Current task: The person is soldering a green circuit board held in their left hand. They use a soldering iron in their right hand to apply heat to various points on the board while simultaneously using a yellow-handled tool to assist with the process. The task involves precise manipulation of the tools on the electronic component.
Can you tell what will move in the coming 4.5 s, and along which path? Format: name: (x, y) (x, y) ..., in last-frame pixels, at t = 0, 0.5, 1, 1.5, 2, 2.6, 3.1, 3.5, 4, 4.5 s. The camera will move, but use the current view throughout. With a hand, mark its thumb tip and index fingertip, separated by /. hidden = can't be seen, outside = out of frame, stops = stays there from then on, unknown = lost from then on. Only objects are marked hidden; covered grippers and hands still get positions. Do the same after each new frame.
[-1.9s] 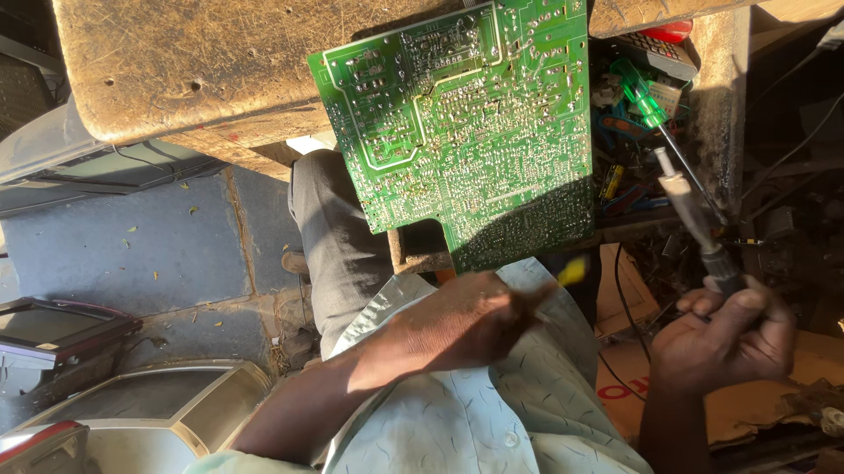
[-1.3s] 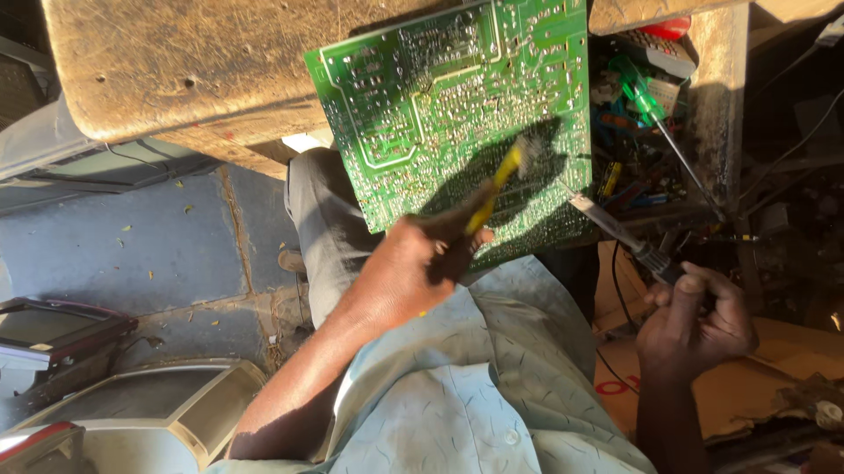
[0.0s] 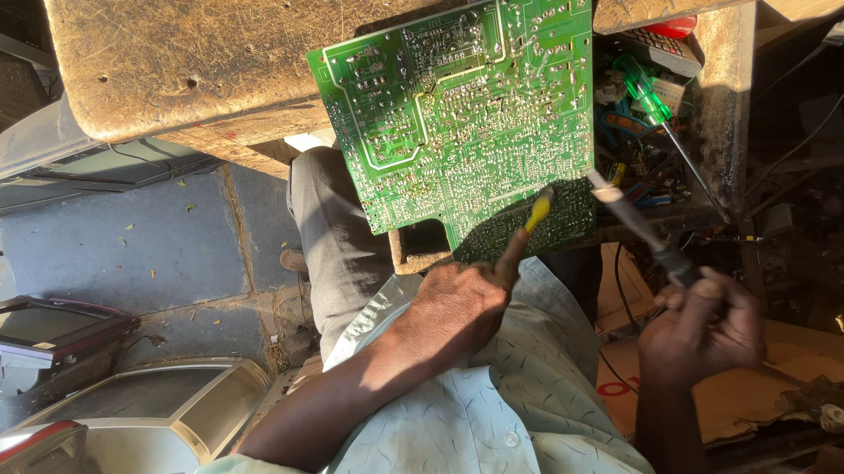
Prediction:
yellow toothbrush: (512, 255) (502, 284) (451, 207) (465, 220) (512, 237) (515, 240) (466, 218) stops
soldering iron: (661, 246) (660, 247) (624, 255) (621, 253) (622, 253) (688, 250) (628, 256) (618, 254) stops
left hand: (484, 289)/(516, 228) (496, 297)/(532, 280) (464, 237)/(451, 174) (476, 252)/(470, 184) (486, 279)/(514, 209) (477, 287)/(502, 258) (468, 249)/(474, 179) stops
right hand: (709, 275)/(694, 276) (710, 274)/(693, 275) (677, 270)/(666, 269) (668, 266)/(663, 265) (666, 271)/(662, 271) (734, 283)/(712, 286) (680, 278)/(670, 278) (668, 277)/(662, 276) stops

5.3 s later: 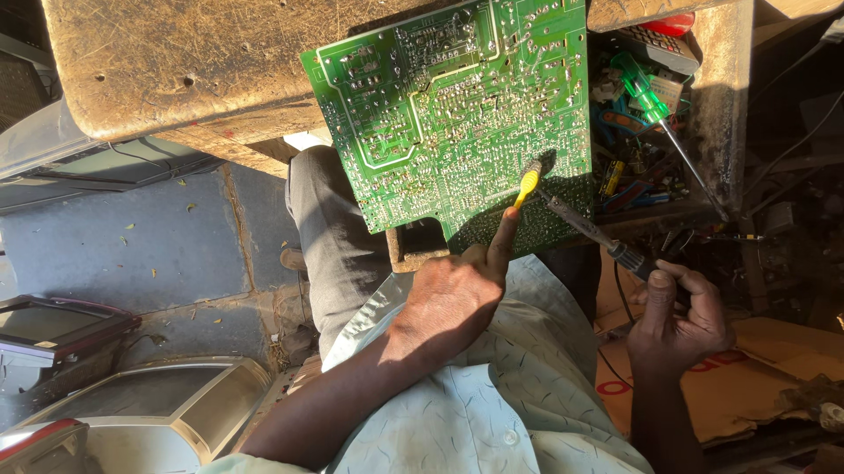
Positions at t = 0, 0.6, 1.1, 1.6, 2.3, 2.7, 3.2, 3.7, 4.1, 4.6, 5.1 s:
yellow toothbrush: (502, 234) (495, 226) (443, 221) (446, 222) (477, 238) (501, 233) (496, 224) (451, 219) (454, 223) (461, 228) (501, 233)
soldering iron: (615, 248) (673, 251) (617, 252) (614, 251) (612, 250) (613, 251) (670, 250) (617, 253) (611, 252) stops
left hand: (479, 278)/(507, 209) (477, 301)/(479, 308) (445, 244)/(453, 179) (444, 248)/(454, 188) (483, 269)/(483, 205) (475, 276)/(505, 205) (472, 266)/(498, 197) (452, 247)/(461, 183) (455, 247)/(465, 184) (466, 257)/(472, 192) (476, 271)/(505, 204)
right hand: (658, 271)/(656, 270) (717, 280)/(698, 285) (669, 278)/(661, 276) (665, 277)/(659, 275) (653, 273)/(655, 272) (655, 275)/(654, 274) (717, 280)/(700, 283) (667, 277)/(660, 277) (662, 277)/(658, 275) (656, 275)/(657, 272) (654, 273)/(653, 271)

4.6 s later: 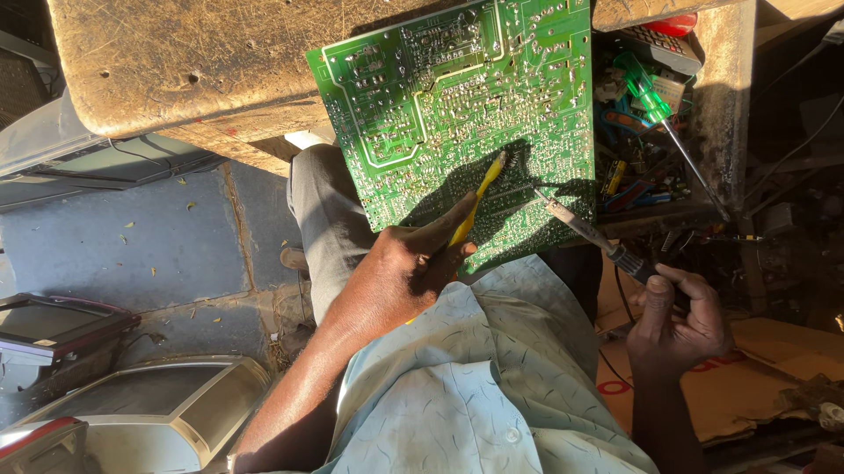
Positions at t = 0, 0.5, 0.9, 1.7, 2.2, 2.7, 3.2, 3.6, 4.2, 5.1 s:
yellow toothbrush: (464, 226) (503, 232) (493, 233) (449, 223) (457, 227) (500, 237) (499, 250) (449, 215) (454, 226) (510, 292)
soldering iron: (613, 252) (612, 250) (704, 257) (615, 258) (611, 252) (613, 252) (666, 250) (622, 252) (613, 254) (667, 244)
left hand: (469, 256)/(475, 191) (479, 270)/(508, 203) (472, 273)/(502, 195) (453, 252)/(459, 187) (460, 252)/(468, 188) (474, 274)/(504, 206) (474, 291)/(492, 281) (451, 253)/(465, 194) (459, 255)/(468, 192) (475, 304)/(532, 278)
right hand: (658, 275)/(659, 272) (656, 273)/(654, 271) (747, 294)/(723, 294) (664, 282)/(658, 279) (658, 276)/(656, 274) (657, 275)/(654, 273) (713, 283)/(697, 284) (674, 285)/(665, 283) (659, 279)/(660, 272) (717, 280)/(699, 279)

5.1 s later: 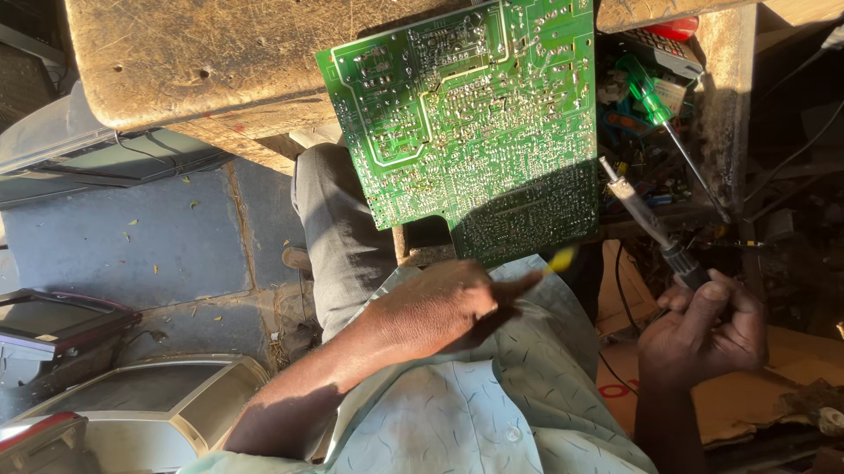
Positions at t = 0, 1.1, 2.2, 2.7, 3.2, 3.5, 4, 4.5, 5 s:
yellow toothbrush: (512, 290) (463, 228) (492, 233) (460, 224) (455, 222) (455, 222) (482, 237) (502, 245) (484, 271)
soldering iron: (669, 245) (612, 253) (660, 251) (616, 257) (613, 255) (613, 256) (612, 255) (633, 253) (654, 254)
left hand: (477, 301)/(534, 277) (465, 258)/(472, 196) (472, 272)/(497, 214) (460, 249)/(472, 185) (456, 247)/(465, 187) (454, 247)/(465, 186) (484, 267)/(487, 203) (478, 285)/(505, 213) (486, 294)/(513, 255)
right hand: (718, 281)/(700, 281) (657, 278)/(655, 274) (705, 282)/(689, 285) (666, 280)/(661, 279) (663, 280)/(659, 277) (660, 280)/(657, 275) (656, 275)/(653, 276) (685, 283)/(675, 280) (702, 285)/(687, 285)

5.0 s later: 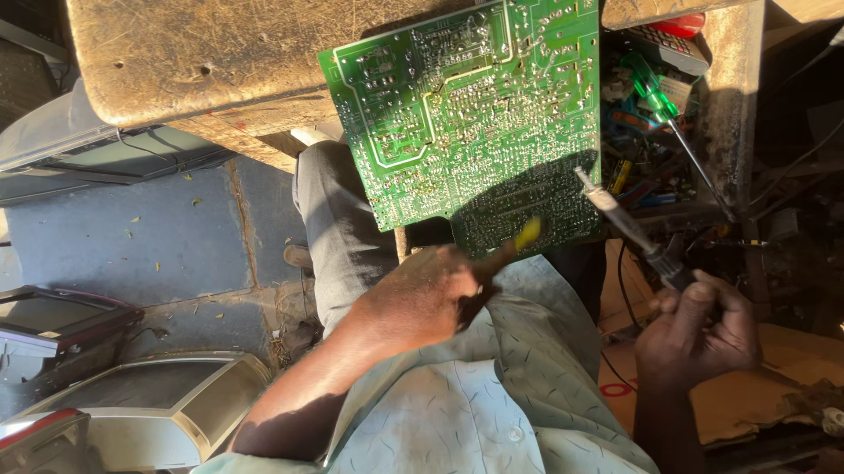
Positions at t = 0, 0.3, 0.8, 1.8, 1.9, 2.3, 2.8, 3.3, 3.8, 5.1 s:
yellow toothbrush: (483, 269) (447, 211) (449, 219) (477, 275) (470, 283) (432, 219) (447, 223) (495, 233) (496, 257) (454, 221)
soldering iron: (653, 252) (618, 256) (612, 254) (646, 252) (626, 257) (613, 259) (612, 257) (613, 255) (688, 244) (613, 259)
left hand: (484, 292)/(511, 253) (445, 238)/(452, 175) (450, 247)/(458, 184) (462, 297)/(494, 275) (479, 310)/(507, 282) (436, 245)/(444, 180) (447, 256)/(454, 195) (480, 268)/(500, 200) (462, 293)/(482, 292) (455, 249)/(465, 183)
right hand: (701, 282)/(686, 282) (668, 281)/(661, 279) (660, 279)/(657, 276) (693, 281)/(679, 281) (675, 284)/(664, 285) (663, 282)/(656, 279) (660, 281)/(658, 279) (656, 278)/(653, 276) (734, 282)/(714, 283) (660, 282)/(657, 279)

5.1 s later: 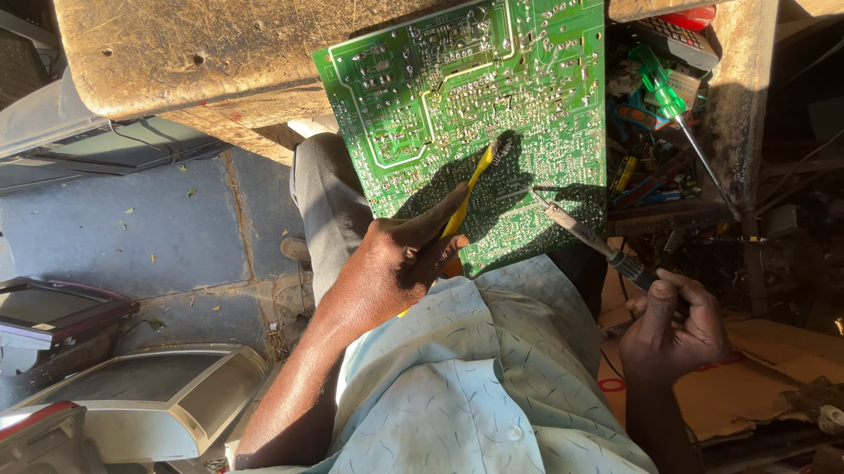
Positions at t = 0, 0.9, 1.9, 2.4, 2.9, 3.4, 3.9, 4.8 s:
yellow toothbrush: (456, 217) (493, 235) (458, 220) (472, 232) (498, 308) (485, 285) (455, 218) (467, 232)
soldering iron: (615, 257) (671, 257) (615, 259) (615, 258) (680, 260) (641, 261) (613, 261) (612, 253)
left hand: (457, 245)/(468, 178) (473, 273)/(505, 211) (456, 248)/(467, 184) (479, 262)/(484, 196) (487, 329)/(521, 292) (485, 313)/(511, 281) (454, 246)/(461, 184) (471, 263)/(476, 195)
right hand: (661, 281)/(658, 278) (718, 289)/(699, 290) (662, 285)/(658, 281) (660, 279)/(659, 277) (712, 291)/(696, 290) (691, 288)/(678, 288) (660, 282)/(655, 281) (655, 273)/(663, 274)

